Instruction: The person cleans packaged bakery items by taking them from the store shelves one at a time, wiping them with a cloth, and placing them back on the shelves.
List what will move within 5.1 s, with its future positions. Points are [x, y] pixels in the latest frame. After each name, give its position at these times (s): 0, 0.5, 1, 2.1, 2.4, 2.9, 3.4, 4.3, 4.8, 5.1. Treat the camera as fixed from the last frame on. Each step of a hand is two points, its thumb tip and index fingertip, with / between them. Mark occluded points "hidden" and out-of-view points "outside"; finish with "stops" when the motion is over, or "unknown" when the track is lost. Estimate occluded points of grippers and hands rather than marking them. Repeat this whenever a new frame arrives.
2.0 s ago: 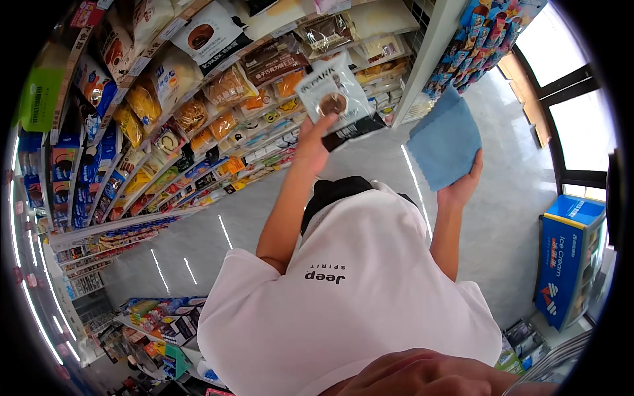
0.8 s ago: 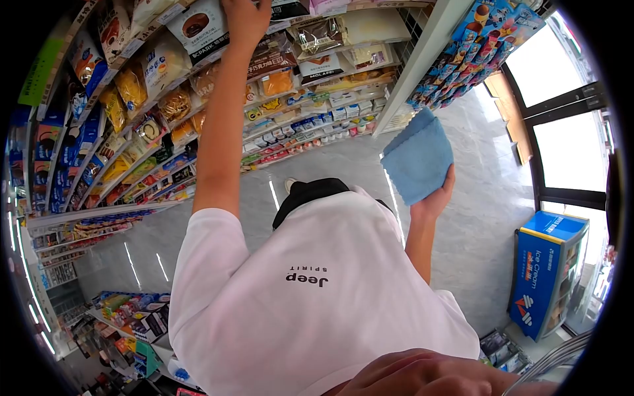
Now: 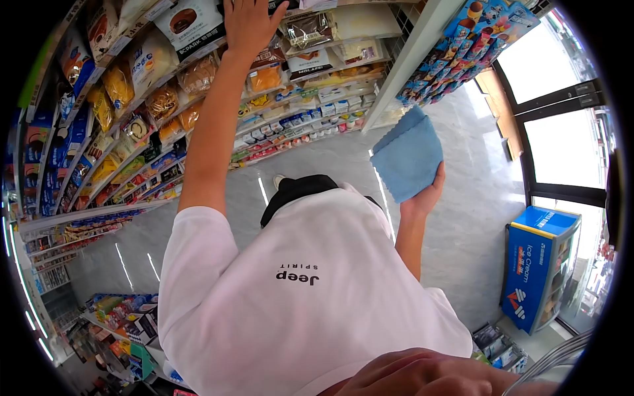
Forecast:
pink taro bread packet: [312, 4] [312, 4] [312, 4] outside outside [408, 30] [389, 141] [347, 120] [361, 138] [370, 144]
blue cleaning cloth: [407, 155] [407, 157] [408, 157] [414, 160] [412, 160] [406, 161] [382, 186] [379, 179] [396, 127] [399, 128]
left hand: [283, 4]/outside [285, 3]/outside outside outside outside [379, 63]/[385, 9] [381, 174]/[395, 130] [315, 118]/[340, 113] [352, 131]/[365, 128] [357, 131]/[371, 128]
right hand: [442, 165]/[428, 146] [442, 165]/[428, 147] [441, 164]/[428, 146] [447, 170]/[434, 151] [444, 168]/[432, 150] [438, 166]/[423, 149] [413, 156]/[397, 141] [394, 164]/[389, 154] [375, 155]/[388, 124] [378, 149]/[393, 120]

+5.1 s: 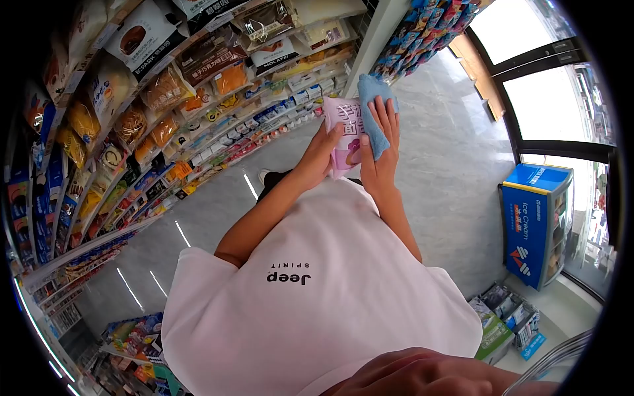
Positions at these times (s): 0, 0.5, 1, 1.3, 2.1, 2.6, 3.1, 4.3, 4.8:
pink taro bread packet: [349, 134] [331, 147] [342, 125] [342, 127] [378, 119] [355, 116] [358, 119] [321, 101] [318, 94]
blue cleaning cloth: [376, 111] [356, 119] [379, 109] [375, 113] [382, 164] [378, 154] [342, 163] [405, 132] [353, 117]
left hand: [333, 121]/[347, 114] [326, 115]/[343, 112] [321, 107]/[342, 103] [327, 111]/[344, 103] [350, 133]/[360, 110] [326, 119]/[329, 109] [331, 131]/[344, 117] [295, 99]/[318, 89] [330, 117]/[336, 111]
right hand: [358, 136]/[369, 104] [343, 156]/[333, 128] [357, 139]/[363, 108] [355, 146]/[358, 114] [402, 127]/[381, 111] [391, 124]/[369, 114] [392, 130]/[368, 116] [433, 133]/[421, 123] [331, 158]/[326, 127]

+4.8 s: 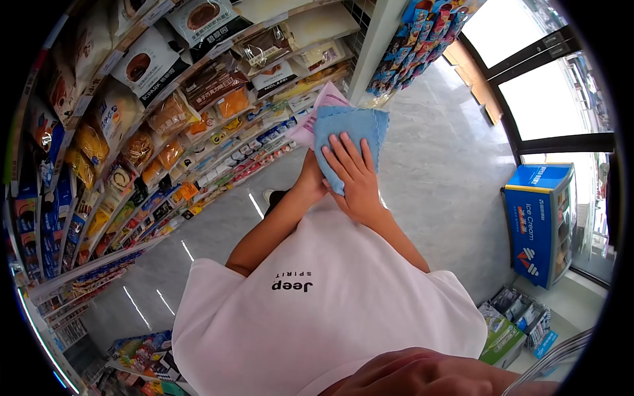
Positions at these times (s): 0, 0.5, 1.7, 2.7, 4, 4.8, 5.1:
pink taro bread packet: [317, 117] [340, 143] [332, 126] [359, 143] outside outside outside
blue cleaning cloth: [351, 139] [363, 123] [373, 131] [356, 184] [370, 156] [365, 158] [363, 158]
left hand: [329, 139]/[335, 132] [353, 161]/[347, 135] [319, 136]/[338, 121] [349, 170]/[339, 132] outside [287, 6]/outside [287, 7]/outside
right hand: [332, 178]/[326, 149] [354, 146]/[358, 117] [362, 159]/[368, 130] [373, 143]/[355, 137] [397, 147]/[374, 140] [392, 149]/[368, 138] [390, 149]/[370, 142]

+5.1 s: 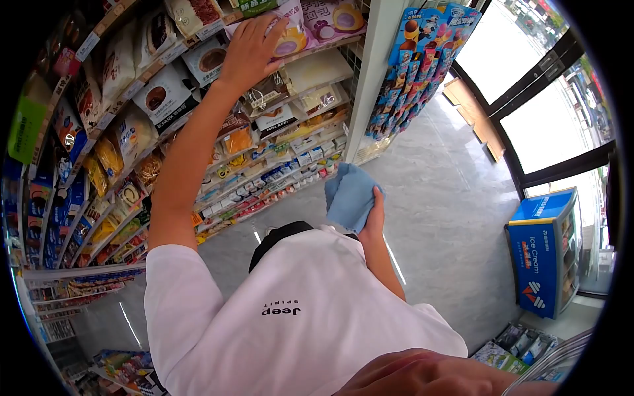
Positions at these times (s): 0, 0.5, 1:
left hand: [280, 56]/[288, 20] [280, 52]/[278, 10] [281, 50]/[278, 13]

